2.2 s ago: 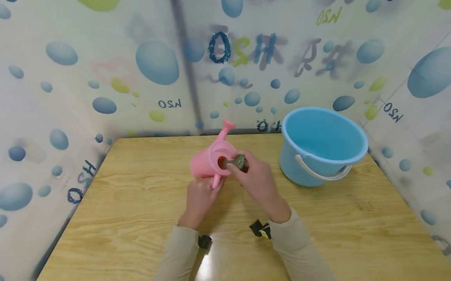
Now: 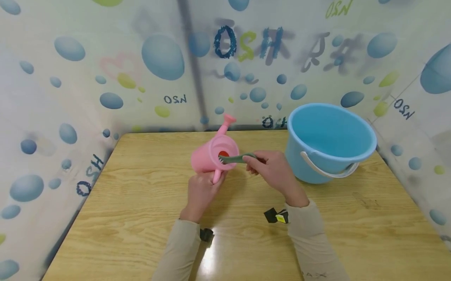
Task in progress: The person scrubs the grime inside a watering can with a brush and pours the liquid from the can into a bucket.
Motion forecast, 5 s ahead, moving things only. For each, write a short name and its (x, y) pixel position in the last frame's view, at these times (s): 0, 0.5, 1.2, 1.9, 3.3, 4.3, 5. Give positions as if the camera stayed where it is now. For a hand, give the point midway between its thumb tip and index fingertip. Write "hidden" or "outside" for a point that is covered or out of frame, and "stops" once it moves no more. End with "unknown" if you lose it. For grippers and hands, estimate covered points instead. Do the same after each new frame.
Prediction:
right hand: (242, 164) (231, 162) (233, 162) (236, 162) (235, 161) (237, 158) (237, 156)

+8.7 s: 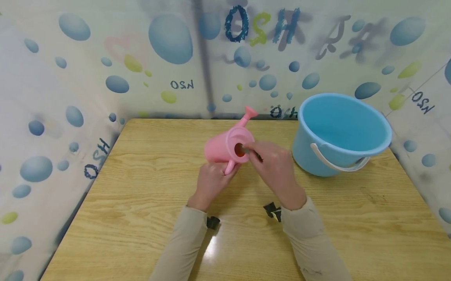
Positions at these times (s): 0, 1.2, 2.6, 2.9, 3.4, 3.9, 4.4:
right hand: (241, 149) (239, 149) (241, 148) (243, 145) (247, 144) (250, 147) (250, 156)

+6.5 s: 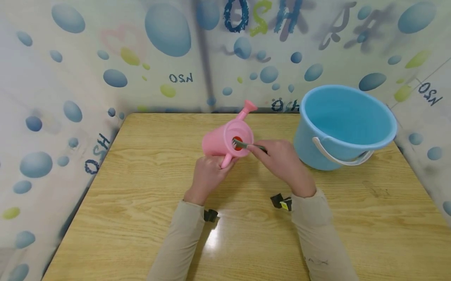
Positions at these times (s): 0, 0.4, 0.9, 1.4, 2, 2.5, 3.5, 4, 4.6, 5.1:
green scrub brush: (249, 146) (248, 144) (248, 143) (251, 144) (249, 148) (250, 147) (252, 152) stops
right hand: (249, 154) (246, 149) (245, 145) (247, 145) (243, 151) (248, 151) (247, 156) (248, 157) (247, 156) (250, 159)

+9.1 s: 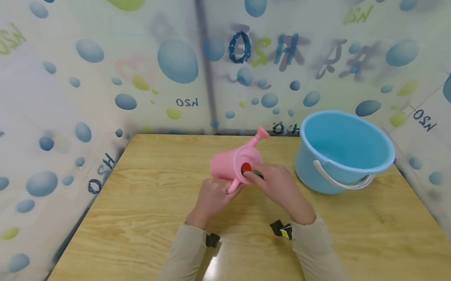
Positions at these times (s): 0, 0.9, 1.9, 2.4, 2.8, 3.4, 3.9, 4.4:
right hand: (247, 179) (253, 180) (254, 183) (256, 180) (258, 179) stops

